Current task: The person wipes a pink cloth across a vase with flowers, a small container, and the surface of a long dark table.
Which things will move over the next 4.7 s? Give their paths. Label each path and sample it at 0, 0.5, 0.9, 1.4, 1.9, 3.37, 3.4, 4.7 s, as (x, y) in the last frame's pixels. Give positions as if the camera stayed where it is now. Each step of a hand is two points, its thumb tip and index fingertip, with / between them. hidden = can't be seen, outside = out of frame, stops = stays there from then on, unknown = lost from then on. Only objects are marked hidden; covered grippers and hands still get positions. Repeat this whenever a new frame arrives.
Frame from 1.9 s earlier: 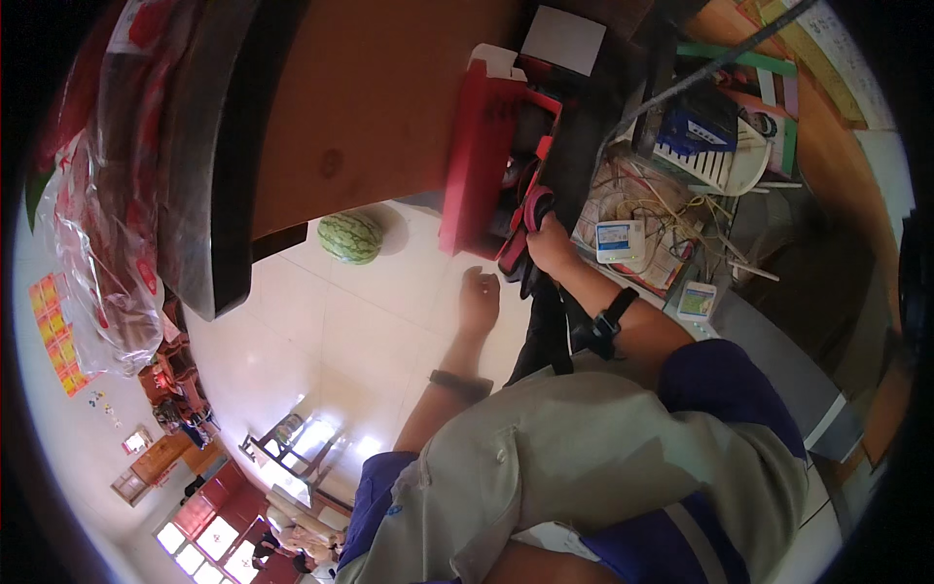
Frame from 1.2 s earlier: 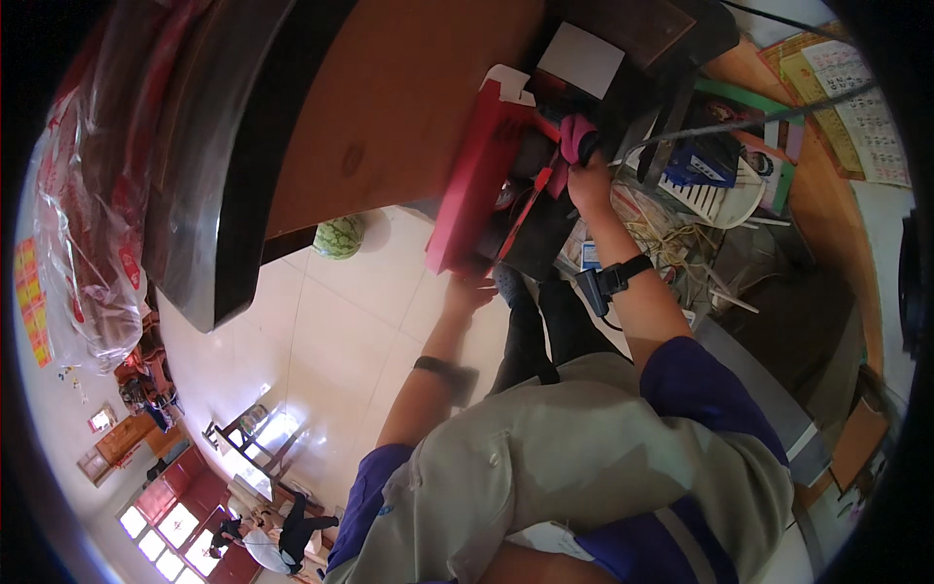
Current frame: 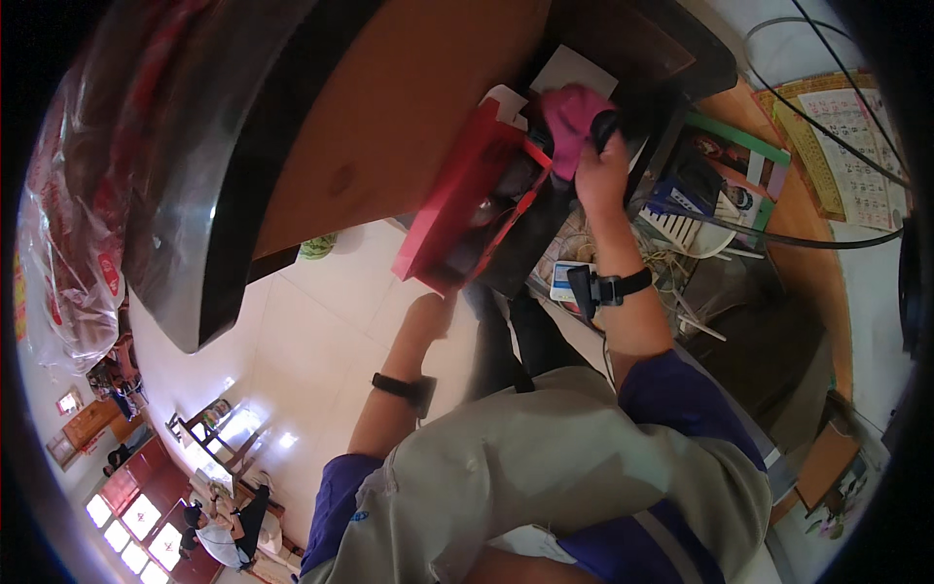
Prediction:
pink cloth with black trim: (574, 120) (536, 113) (531, 149) (544, 108) (524, 113) (534, 153) (538, 154) (546, 163)
left hand: (459, 303)/(451, 299) (513, 172)/(512, 151) (512, 164)/(507, 144) (533, 141)/(528, 124) (515, 147)/(509, 118) (516, 148)/(513, 141) (515, 149)/(516, 146) (531, 173)/(529, 156)
right hand: (578, 137)/(593, 119) (540, 138)/(544, 115) (547, 163)/(556, 145) (534, 144)/(547, 116) (522, 139)/(536, 122) (519, 188)/(524, 160) (518, 188)/(523, 161) (526, 197)/(543, 179)

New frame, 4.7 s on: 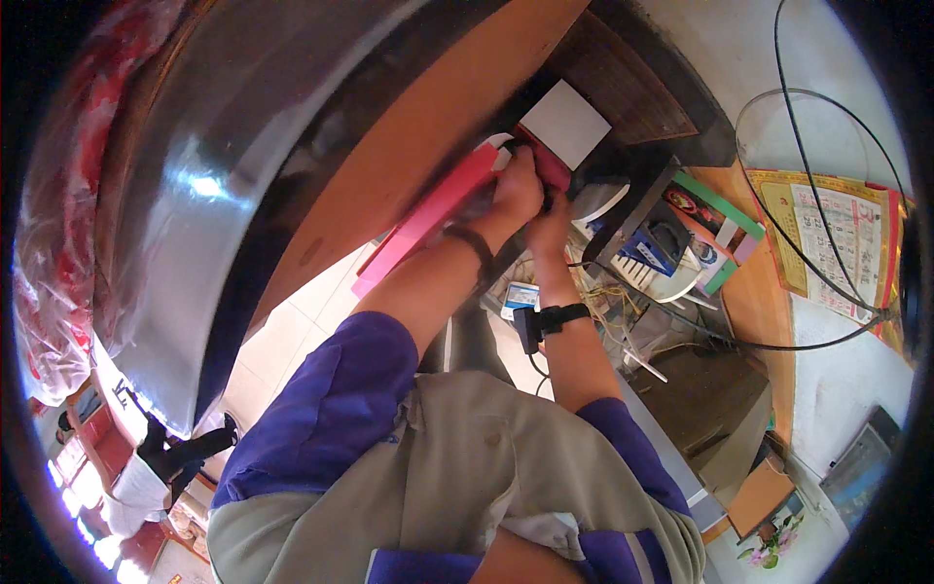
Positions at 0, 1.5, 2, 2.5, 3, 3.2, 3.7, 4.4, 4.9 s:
pink cloth with black trim: (547, 164) (538, 237) (443, 226) (536, 168) (456, 214) (520, 179) (549, 159) (446, 261) (437, 263)
left hand: (533, 173)/(530, 157) (497, 299)/(509, 268) (396, 270)/(404, 238) (500, 230)/(509, 189) (421, 278)/(428, 239) (495, 229)/(502, 185) (533, 215)/(537, 182) (417, 297)/(422, 268) (417, 254)/(422, 225)
right hand: (527, 197)/(543, 180) (568, 229)/(587, 200) (447, 261)/(464, 219) (536, 200)/(551, 170) (461, 253)/(450, 222) (536, 194)/(535, 171) (573, 173)/(569, 151) (452, 281)/(448, 257) (439, 289)/(434, 265)

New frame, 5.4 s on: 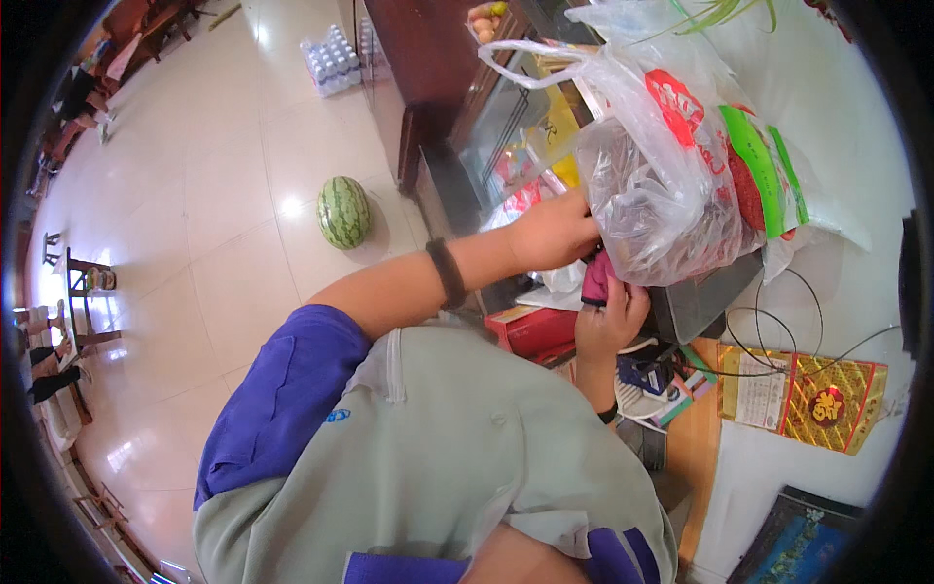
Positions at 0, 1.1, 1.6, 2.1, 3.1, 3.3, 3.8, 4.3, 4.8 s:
pink cloth with black trim: (598, 279) (574, 112) (580, 151) (530, 97) (543, 81) (528, 41) (537, 145) (547, 55) (554, 7)
left hand: (590, 250)/(615, 230) (558, 105)/(568, 77) (569, 146)/(578, 119) (513, 77)/(519, 52) (542, 86)/(536, 49) (536, 36)/(525, 7) (533, 140)/(545, 124) (572, 47)/(578, 23) (586, 1)/outside
right hand: (599, 281)/(609, 269) (553, 159)/(575, 131) (558, 195)/(588, 171) (539, 133)/(569, 103) (509, 133)/(539, 91) (506, 91)/(526, 44) (492, 167)/(525, 131) (494, 80)/(540, 43) (542, 4)/outside

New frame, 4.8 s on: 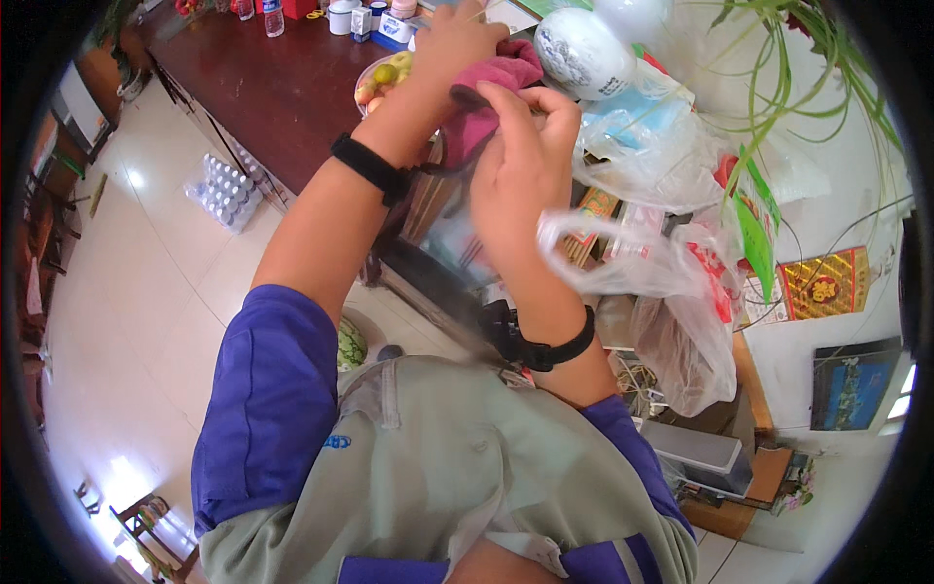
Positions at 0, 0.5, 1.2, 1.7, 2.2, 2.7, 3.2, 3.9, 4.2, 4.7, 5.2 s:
pink cloth with black trim: (489, 99) (522, 201) (511, 123) (505, 83) (540, 131) (471, 111) (460, 220) (440, 204) (429, 238) (433, 238) (426, 251)
left hand: (502, 54)/(504, 36) (549, 158)/(529, 133) (484, 108)/(489, 92) (482, 63)/(491, 53) (504, 121)/(521, 101) (453, 125)/(434, 95) (447, 224)/(443, 209) (441, 214)/(425, 199) (425, 238)/(419, 250) (437, 235)/(427, 231) (424, 245)/(420, 234)
right hand: (502, 136)/(493, 93) (524, 231)/(515, 209) (465, 187)/(500, 129) (489, 128)/(496, 91) (505, 171)/(514, 136) (472, 178)/(461, 141) (479, 252)/(465, 237) (465, 251)/(456, 217) (454, 261)/(439, 242) (465, 273)/(450, 247) (452, 284)/(436, 263)

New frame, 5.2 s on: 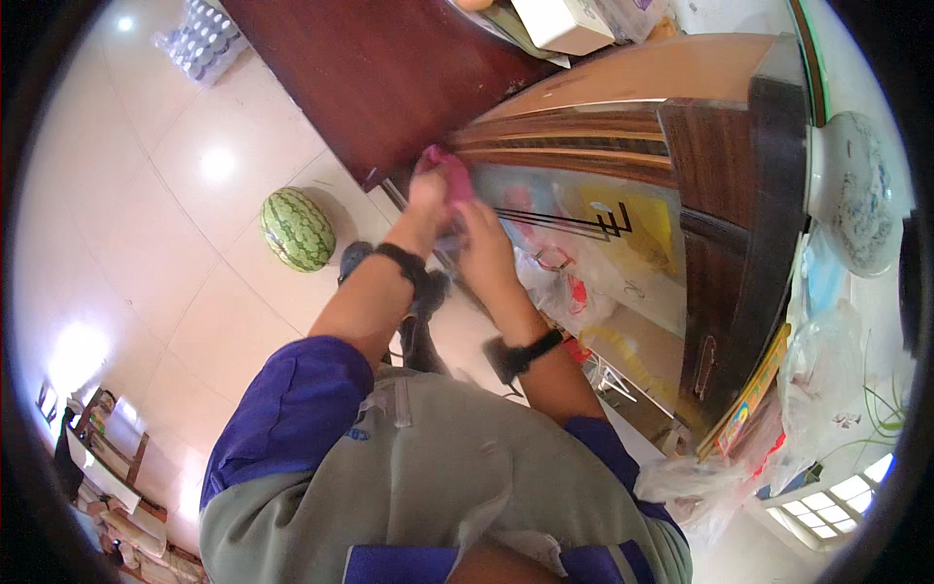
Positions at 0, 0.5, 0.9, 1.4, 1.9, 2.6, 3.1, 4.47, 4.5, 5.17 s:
pink cloth with black trim: (450, 177) (481, 174) (477, 177) (613, 223) (606, 262) (622, 293) (658, 155) (753, 161) (753, 159) (677, 136)
left hand: (446, 162)/(445, 146) (494, 190)/(473, 143) (473, 163)/(454, 143) (605, 264)/(611, 194) (586, 297)/(626, 278) (602, 316)/(638, 295) (628, 167)/(667, 110) (735, 191)/(748, 133) (735, 192)/(749, 134) (727, 106)/(738, 70)
right hand: (473, 238)/(462, 206) (506, 263)/(500, 227) (498, 235)/(493, 200) (567, 301)/(597, 274) (567, 325)/(577, 300) (570, 319)/(599, 312) (601, 265)/(643, 240) (714, 253)/(749, 240) (714, 248)/(748, 237) (747, 188)/(769, 185)

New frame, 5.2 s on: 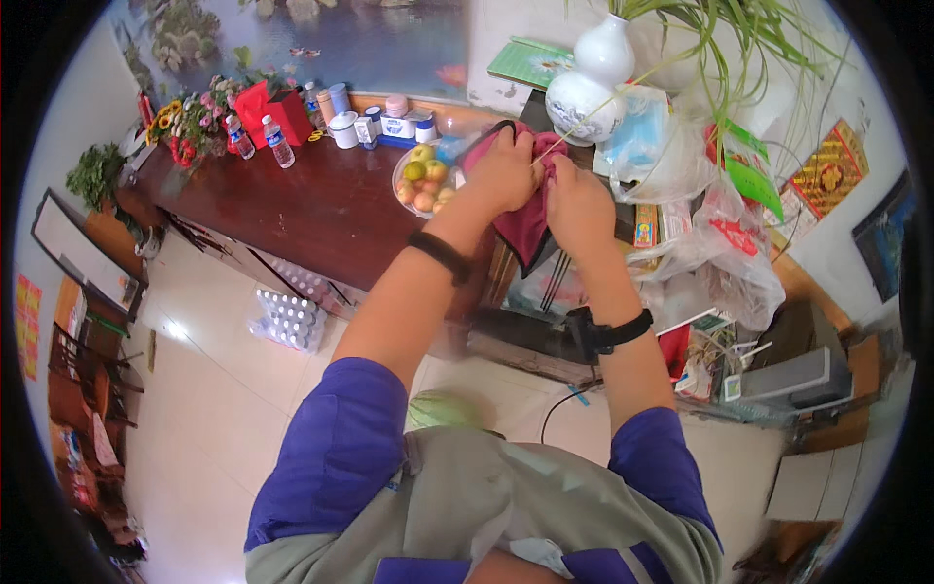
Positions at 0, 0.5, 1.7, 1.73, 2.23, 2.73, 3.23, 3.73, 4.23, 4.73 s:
pink cloth with black trim: (522, 194) (520, 179) (540, 136) (539, 139) (562, 195) (551, 179) (543, 176) (534, 174) (567, 204) (592, 133)
left hand: (529, 162)/(520, 145) (529, 154)/(524, 130) (544, 141)/(549, 133) (542, 144)/(547, 137) (569, 205)/(567, 183) (573, 204)/(567, 187) (554, 211)/(567, 185) (547, 209)/(558, 189) (567, 80)/(577, 60) (620, 104)/(620, 74)
right hand: (547, 179)/(553, 168) (535, 186)/(541, 153) (529, 174)/(545, 140) (529, 178)/(544, 145) (601, 228)/(601, 199) (600, 219)/(597, 192) (563, 219)/(592, 196) (566, 214)/(587, 189) (606, 212)/(628, 213) (611, 142)/(623, 113)

